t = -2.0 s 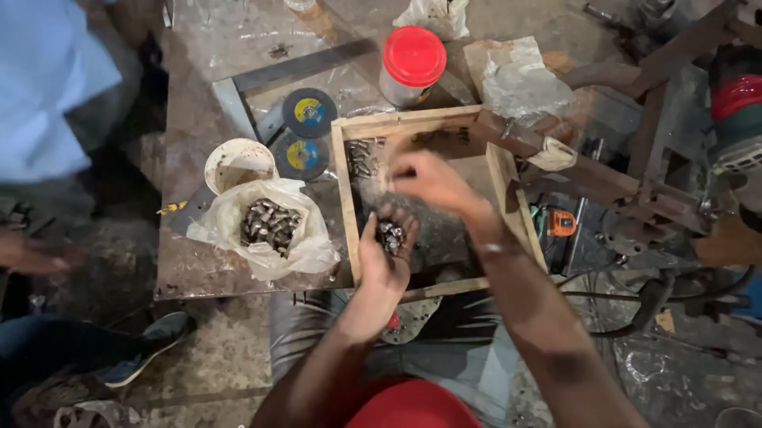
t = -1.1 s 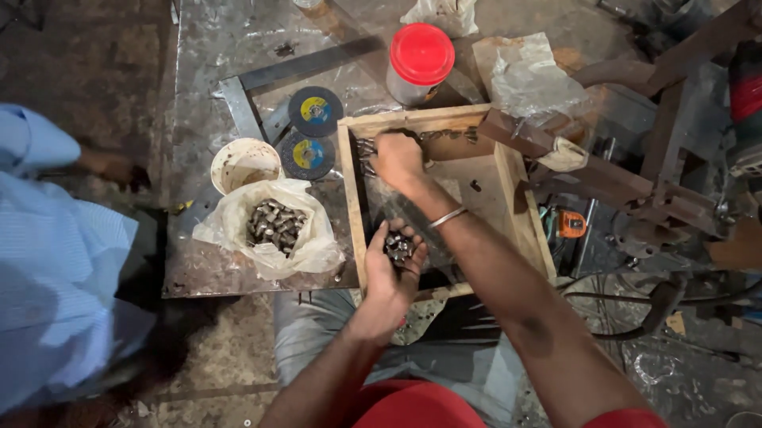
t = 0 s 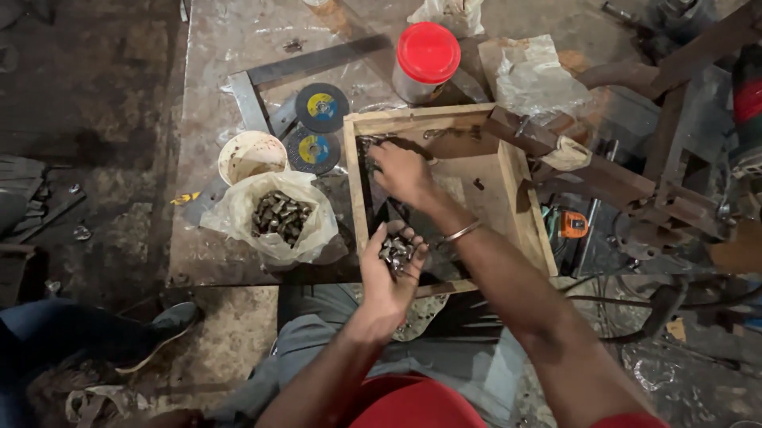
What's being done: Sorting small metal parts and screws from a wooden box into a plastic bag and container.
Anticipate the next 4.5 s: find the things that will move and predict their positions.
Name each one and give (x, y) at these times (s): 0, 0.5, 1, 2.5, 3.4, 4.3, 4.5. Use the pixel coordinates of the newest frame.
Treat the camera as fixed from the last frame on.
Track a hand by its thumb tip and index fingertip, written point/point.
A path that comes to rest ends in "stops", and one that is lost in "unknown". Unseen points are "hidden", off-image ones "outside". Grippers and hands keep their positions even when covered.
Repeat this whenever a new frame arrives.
handful of small metal parts: (396, 252) (400, 242) (367, 221) hidden hidden hidden hidden
left hand: (382, 225)/(396, 228) (380, 220)/(402, 208) (346, 192)/(363, 201) (378, 242)/(380, 238) (399, 245)/(404, 244) (364, 195)/(381, 186) (359, 194)/(380, 189)
right hand: (375, 175)/(375, 158) (415, 197)/(414, 178) (432, 200)/(432, 200) (387, 152)/(394, 146) (392, 147)/(404, 143) (396, 180)/(391, 169) (388, 215)/(383, 202)

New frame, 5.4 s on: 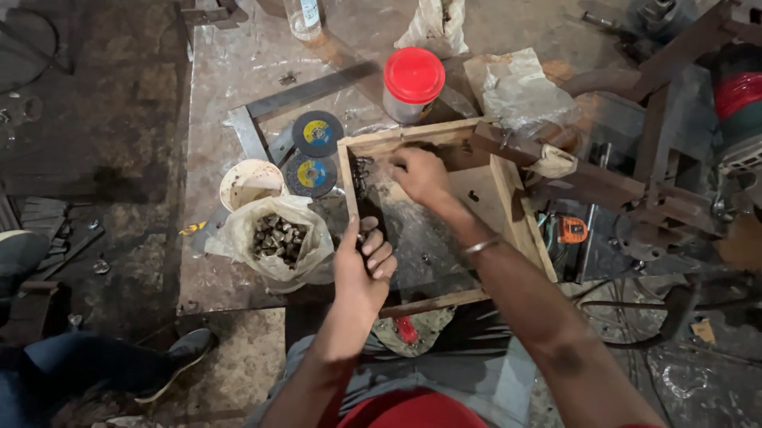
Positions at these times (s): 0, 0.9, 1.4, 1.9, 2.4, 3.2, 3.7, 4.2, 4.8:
handful of small metal parts: (363, 244) (364, 249) (373, 243) (371, 253) (371, 254) (383, 241) (390, 260) (389, 256) (407, 265)
left hand: (355, 219)/(371, 224) (353, 225)/(370, 231) (354, 224)/(377, 215) (358, 233)/(372, 234) (359, 235)/(372, 235) (356, 226)/(382, 214) (385, 237)/(395, 243) (376, 238)/(391, 240) (398, 243)/(410, 246)
right hand: (387, 168)/(391, 161) (375, 178)/(373, 171) (395, 214)/(393, 192) (371, 176)/(358, 159) (383, 181)/(380, 171) (394, 226)/(381, 218) (371, 186)/(357, 166) (376, 187)/(370, 164) (367, 192)/(371, 177)

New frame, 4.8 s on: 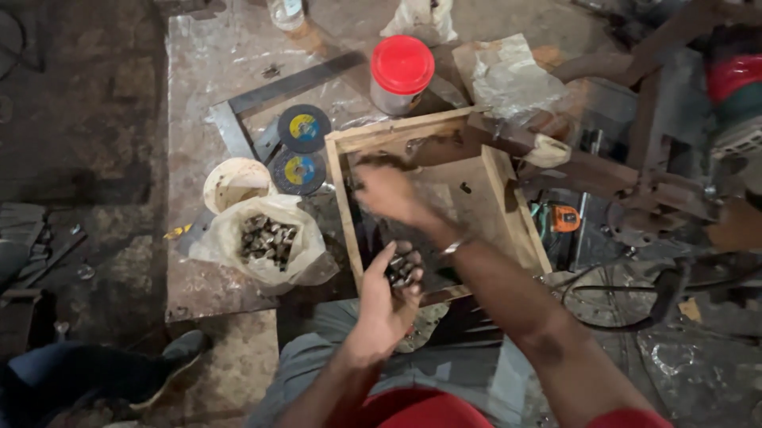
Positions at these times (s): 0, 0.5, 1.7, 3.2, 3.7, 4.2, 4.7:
handful of small metal parts: (400, 270) (381, 257) (384, 264) (376, 256) (379, 253) (379, 261) (376, 259)
left hand: (391, 248)/(403, 251) (364, 239)/(381, 235) (371, 241)/(383, 242) (363, 226)/(375, 229) (368, 230)/(377, 229) (370, 233)/(380, 239) (369, 233)/(378, 238)
right hand: (357, 194)/(361, 179) (378, 202)/(377, 182) (414, 160)/(414, 162) (380, 256)/(370, 247) (405, 204)/(408, 189) (420, 161)/(426, 152) (423, 196)/(421, 173)

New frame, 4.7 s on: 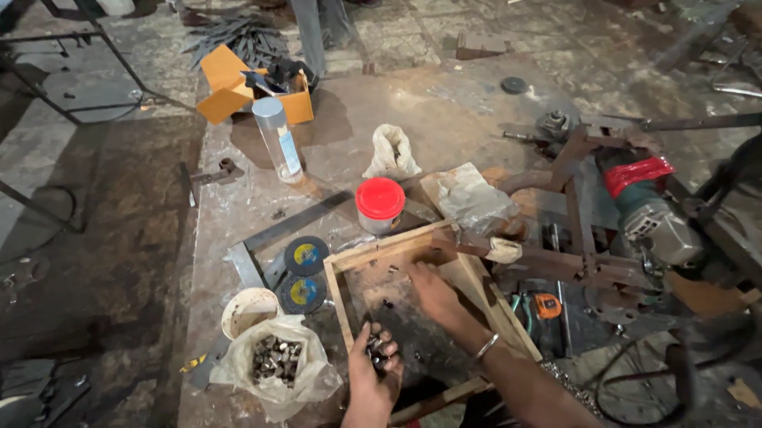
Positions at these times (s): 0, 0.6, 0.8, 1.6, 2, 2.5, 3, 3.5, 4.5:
handful of small metal parts: (376, 351) (376, 350) (381, 348) (389, 350) (389, 353) (388, 351) (397, 354) (396, 359) (408, 365)
left hand: (368, 326)/(376, 331) (366, 325)/(374, 329) (370, 324)/(377, 329) (375, 330)/(384, 327) (378, 330)/(387, 330) (376, 331)/(385, 330) (379, 333)/(390, 330) (379, 338)/(391, 336) (393, 346)/(416, 347)
right hand: (413, 289)/(408, 269) (430, 256)/(430, 257) (422, 272)/(421, 264) (447, 269)/(444, 265) (439, 261)/(440, 240) (429, 243)/(430, 242) (425, 287)/(424, 276) (426, 232)/(428, 235) (410, 356)/(407, 341)

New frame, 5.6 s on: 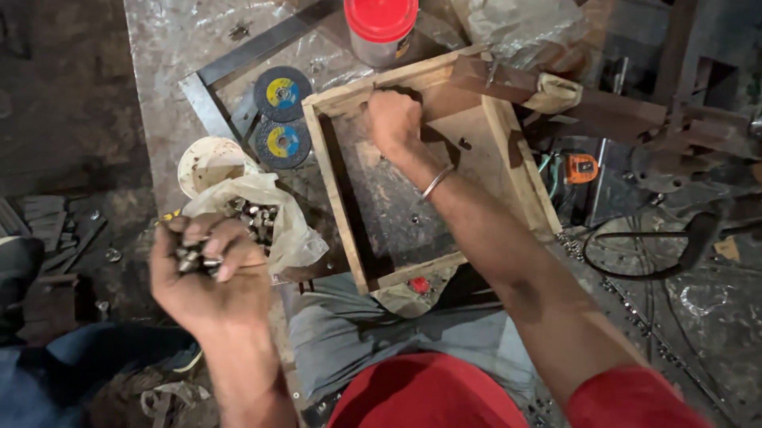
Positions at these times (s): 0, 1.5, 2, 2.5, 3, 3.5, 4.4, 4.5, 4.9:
handful of small metal parts: (196, 256) (433, 273) (432, 276) (434, 277) (436, 279) (417, 264) (274, 159) (240, 145) hidden
white plastic bag of metal parts: (257, 226) (257, 226) (257, 226) (257, 226) (257, 226) (257, 226) (257, 226) (257, 226) (231, 206)
left hand: (160, 229)/(176, 234) (418, 243)/(436, 246) (409, 250)/(435, 246) (424, 242)/(449, 239) (420, 243)/(443, 243) (394, 243)/(412, 244) (119, 275)/(97, 248) (140, 238)/(107, 223) (190, 177)/(194, 179)
right hand: (368, 109)/(377, 110) (531, 254)/(537, 240) (491, 287)/(494, 272) (472, 307)/(477, 291) (468, 280)/(469, 257) (475, 237)/(443, 231) (274, 114)/(258, 127) (233, 100)/(219, 114) (189, 148)/(193, 154)

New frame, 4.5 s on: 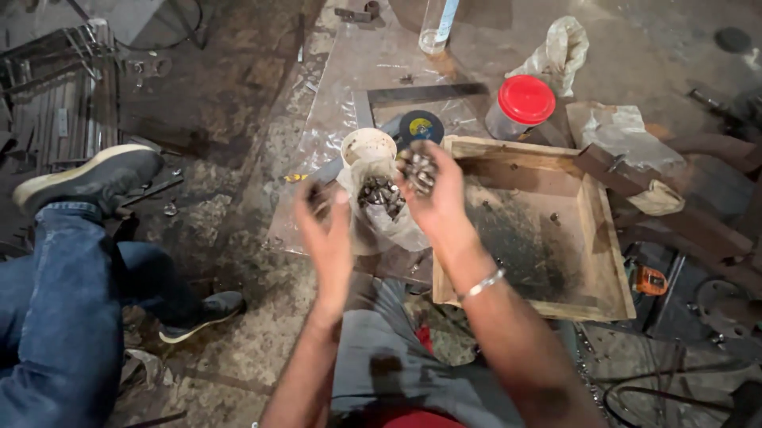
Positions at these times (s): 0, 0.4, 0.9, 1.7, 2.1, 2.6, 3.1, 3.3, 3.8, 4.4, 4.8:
white plastic bag of metal parts: (382, 200) (380, 209) (376, 208) (369, 202) (365, 203) (379, 191) (367, 187) (368, 190) (366, 190) (367, 200) (370, 203)
left hand: (340, 196)/(313, 180) (357, 179)/(352, 182) (350, 185)/(351, 175) (336, 182)/(342, 178) (339, 174)/(338, 169) (362, 169)/(354, 147) (348, 154)/(341, 145) (347, 159)/(349, 152) (348, 156)/(357, 157) (338, 168)/(345, 165) (347, 181)/(353, 176)
right hand: (432, 143)/(420, 146) (382, 159)/(378, 164) (372, 161)/(374, 153) (350, 162)/(358, 159) (364, 175)/(374, 157) (502, 246)/(507, 235) (468, 232)/(468, 224) (412, 196)/(420, 189) (389, 203)/(387, 189) (403, 193)/(410, 182) (391, 203)/(387, 196)

